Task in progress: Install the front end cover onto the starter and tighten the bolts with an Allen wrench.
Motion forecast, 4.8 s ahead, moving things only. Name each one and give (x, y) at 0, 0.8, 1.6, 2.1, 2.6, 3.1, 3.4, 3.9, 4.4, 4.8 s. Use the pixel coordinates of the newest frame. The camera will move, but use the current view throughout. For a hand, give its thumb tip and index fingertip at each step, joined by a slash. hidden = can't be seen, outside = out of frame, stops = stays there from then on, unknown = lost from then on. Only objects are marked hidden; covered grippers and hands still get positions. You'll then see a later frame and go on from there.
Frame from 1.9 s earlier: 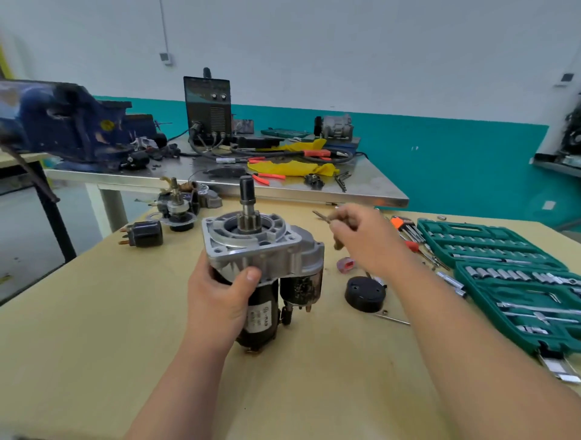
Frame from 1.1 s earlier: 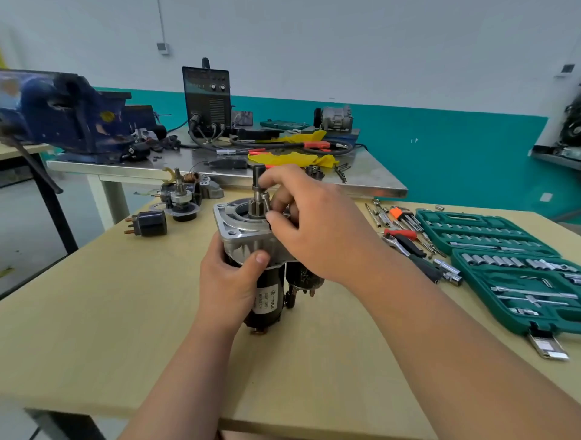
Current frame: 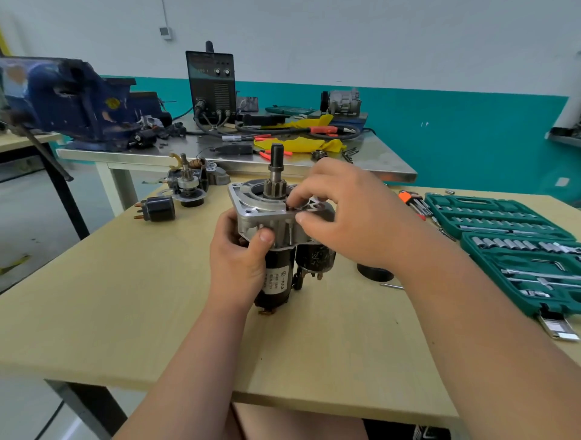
starter motor with silver end cover: (275, 234) (273, 235) (284, 234) (268, 232) (263, 231) (266, 231) (266, 230) (268, 228) (269, 228) (275, 228)
black Allen wrench: (374, 240) (374, 240) (374, 240) (374, 240) (370, 209) (364, 172) (286, 140) (286, 146) (291, 148) (294, 154)
left hand: (276, 221)/(257, 204) (272, 233)/(250, 206) (280, 234)/(260, 207) (265, 231)/(247, 207) (259, 231)/(239, 206) (265, 234)/(245, 209) (266, 233)/(247, 209) (274, 231)/(251, 205) stops
right hand: (294, 209)/(284, 205) (317, 191)/(307, 177) (417, 285)/(418, 291) (394, 291)/(394, 298) (370, 240)/(377, 234) (364, 179)/(358, 179) (283, 161)/(274, 155) (279, 168)/(273, 164) (284, 167)/(279, 165) (275, 167)/(288, 178)

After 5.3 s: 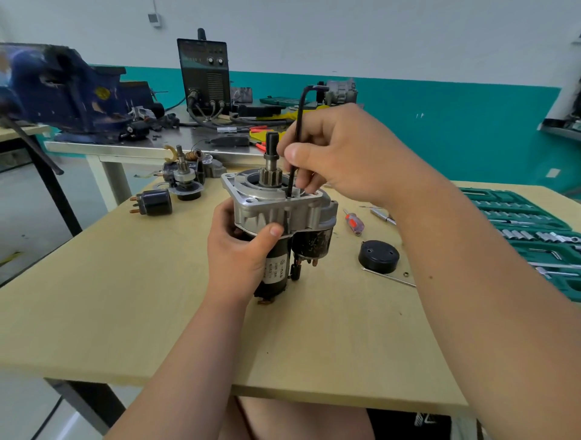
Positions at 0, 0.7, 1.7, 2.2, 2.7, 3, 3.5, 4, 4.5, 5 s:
starter motor with silver end cover: (276, 221) (347, 222) (287, 226) (300, 226) (307, 227) (295, 226) (294, 226) (293, 224) (294, 227) (284, 226)
black Allen wrench: (297, 139) (368, 139) (267, 140) (322, 142) (341, 148) (323, 140) (317, 139) (320, 145) (307, 141) (288, 135)
left hand: (279, 222)/(254, 196) (355, 217)/(332, 194) (293, 233)/(277, 205) (310, 237)/(291, 204) (316, 239)/(298, 206) (301, 240)/(285, 207) (301, 238)/(283, 206) (293, 232)/(282, 206) (293, 229)/(279, 207) (281, 228)/(271, 218)
right hand: (288, 149)/(280, 156) (361, 154)/(357, 166) (266, 155)/(264, 164) (310, 156)/(316, 178) (318, 162)/(340, 180) (301, 160)/(303, 172) (303, 154)/(296, 166) (292, 158)/(323, 176) (286, 158)/(323, 176) (274, 150)/(301, 178)

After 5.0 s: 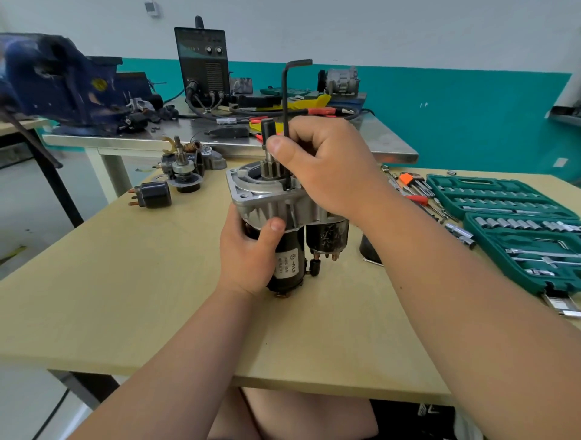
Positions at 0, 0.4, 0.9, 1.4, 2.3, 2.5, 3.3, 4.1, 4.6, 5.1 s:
starter motor with silver end cover: (282, 216) (287, 215) (291, 217) (291, 216) (274, 217) (269, 216) (279, 217) (274, 217) stops
black Allen wrench: (285, 121) (305, 125) (313, 127) (294, 127) (304, 164) (292, 160) (298, 179) (290, 181) (298, 190) (291, 195)
left hand: (278, 218)/(269, 208) (289, 221)/(273, 198) (301, 225)/(278, 194) (293, 225)/(277, 199) (268, 222)/(260, 202) (277, 214)/(249, 188) (272, 207)/(260, 191) (249, 200)/(272, 194) (247, 205)/(272, 200) (251, 198)/(270, 193)
right hand: (270, 135)/(298, 165) (278, 147)/(313, 169) (296, 139)/(289, 150) (279, 147)/(280, 153) (273, 175)/(283, 167) (265, 173)/(273, 163) (283, 198)/(283, 185) (284, 194)/(279, 181) (286, 203)/(276, 183) (284, 192)/(281, 177)

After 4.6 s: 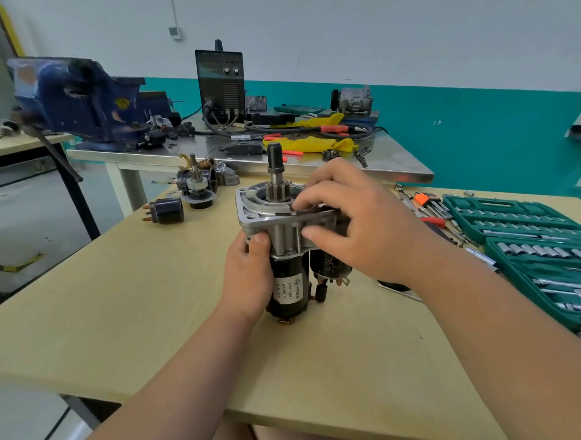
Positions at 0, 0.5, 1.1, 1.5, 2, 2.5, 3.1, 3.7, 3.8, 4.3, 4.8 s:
starter motor with silver end cover: (285, 243) (285, 242) (287, 245) (289, 246) (293, 246) (292, 246) (290, 246) (278, 244) (285, 247) (302, 271) (301, 271)
black Allen wrench: (313, 216) (306, 221) (346, 172) (351, 159) (329, 158) (323, 157) (322, 151) (307, 204) (311, 204) (327, 204) (340, 204)
left hand: (260, 229)/(285, 222) (264, 222)/(283, 215) (261, 234)/(281, 213) (263, 233)/(281, 211) (274, 236)/(286, 213) (270, 238)/(284, 214) (267, 238)/(283, 210) (252, 225)/(275, 215) (253, 215)/(287, 221) (294, 231)/(317, 252) (291, 233)/(318, 261)
right hand: (301, 229)/(291, 208) (298, 217)/(296, 202) (322, 179)/(312, 169) (322, 141)/(318, 157) (330, 137)/(309, 127) (324, 139)/(303, 134) (298, 143)/(310, 155) (295, 258)/(298, 192) (291, 245)/(289, 179) (306, 245)/(300, 204) (320, 215)/(317, 218)

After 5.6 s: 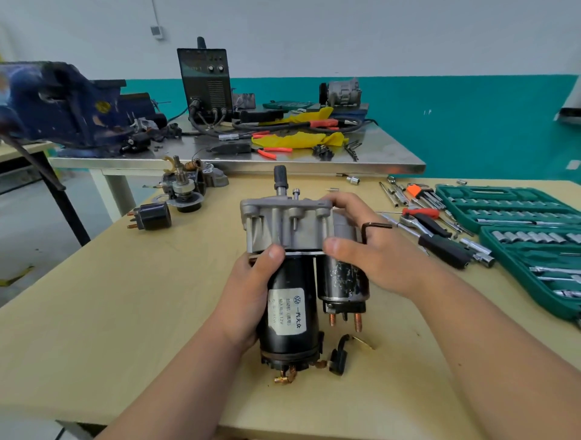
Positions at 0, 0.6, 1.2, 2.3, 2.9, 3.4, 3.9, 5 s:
starter motor with silver end cover: (295, 272) (297, 271) (292, 276) (292, 273) (289, 273) (293, 271) (291, 271) (307, 271)
black Allen wrench: (374, 226) (375, 222) (357, 225) (364, 269) (346, 265) (357, 262) (359, 280) (369, 170)
left hand: (291, 243)/(305, 242) (309, 266)/(314, 235) (284, 237)/(315, 258) (301, 257)/(299, 231) (288, 253)/(296, 237) (294, 266)/(290, 232) (291, 257)/(292, 227) (302, 256)/(297, 227)
right hand: (318, 243)/(313, 203) (317, 241)/(311, 209) (312, 231)/(326, 255) (326, 241)/(309, 228) (307, 248)/(298, 228) (315, 242)/(312, 227) (314, 243)/(312, 233) (359, 147)/(345, 149)

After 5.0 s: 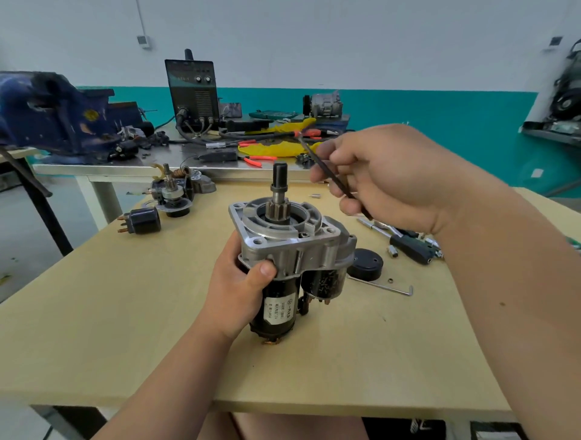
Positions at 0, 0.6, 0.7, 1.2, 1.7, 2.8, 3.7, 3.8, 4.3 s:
starter motor with silver end cover: (286, 263) (278, 264) (279, 264) (277, 263) (279, 263) (273, 262) (279, 263) (280, 263) (261, 263)
black Allen wrench: (334, 178) (306, 171) (309, 170) (296, 171) (304, 173) (308, 172) (348, 266) (343, 286) hidden
left hand: (280, 248)/(278, 227) (270, 245)/(272, 227) (270, 247)/(273, 227) (267, 245)/(272, 226) (271, 248)/(273, 228) (262, 248)/(264, 232) (258, 261)/(272, 248) (267, 262)/(271, 246) (280, 276)/(269, 237)
right hand: (326, 159)/(315, 161) (310, 155)/(291, 155) (312, 154)/(293, 152) (279, 164)/(288, 171) (299, 171)/(285, 176) (289, 181)/(288, 200) (351, 264)/(336, 261) (350, 248)/(331, 234) (262, 252)/(251, 199)

